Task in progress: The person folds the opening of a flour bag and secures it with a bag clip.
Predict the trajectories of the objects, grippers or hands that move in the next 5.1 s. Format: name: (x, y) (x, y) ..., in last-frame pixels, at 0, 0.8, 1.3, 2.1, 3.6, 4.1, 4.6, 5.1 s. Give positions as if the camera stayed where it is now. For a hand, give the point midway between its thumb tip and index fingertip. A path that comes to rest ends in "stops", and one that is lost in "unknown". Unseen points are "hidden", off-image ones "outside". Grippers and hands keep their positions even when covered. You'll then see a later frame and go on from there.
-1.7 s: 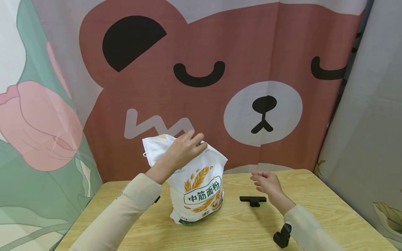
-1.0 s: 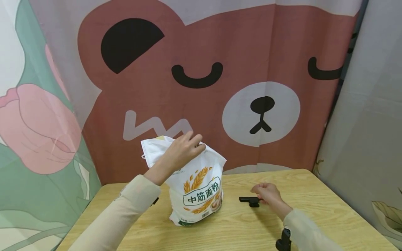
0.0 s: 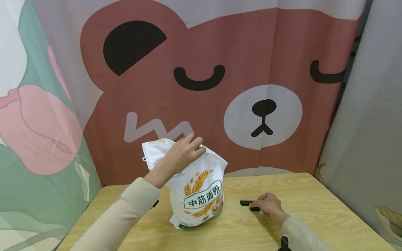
black bag clip: (251, 204) (250, 205) (252, 207) (253, 206) (253, 199) (254, 195) (256, 192) (255, 189)
right hand: (257, 204) (256, 207) (258, 205) (262, 203) (259, 197) (260, 193) (262, 190) (262, 188)

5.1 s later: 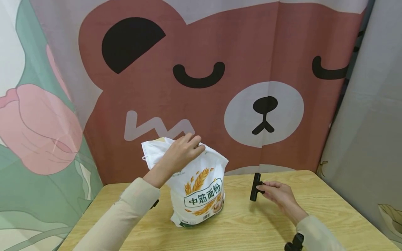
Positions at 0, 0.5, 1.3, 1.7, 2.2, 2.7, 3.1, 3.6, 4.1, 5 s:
black bag clip: (256, 187) (256, 184) (255, 178) (254, 177) (253, 175) (250, 173) (249, 170) (248, 168) (248, 166) (244, 163)
right hand: (263, 186) (262, 184) (262, 177) (261, 177) (261, 174) (259, 172) (257, 170) (256, 169) (255, 168) (253, 165)

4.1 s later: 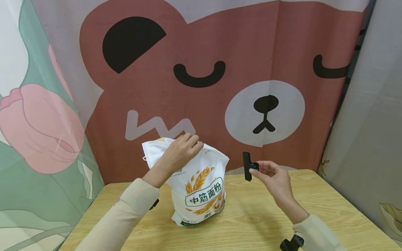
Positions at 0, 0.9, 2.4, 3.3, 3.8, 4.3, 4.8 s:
black bag clip: (248, 166) (245, 163) (238, 153) (229, 151) (225, 153) (220, 155) (214, 154)
right hand: (256, 167) (253, 165) (245, 156) (236, 157) (232, 158) (227, 159) (222, 159)

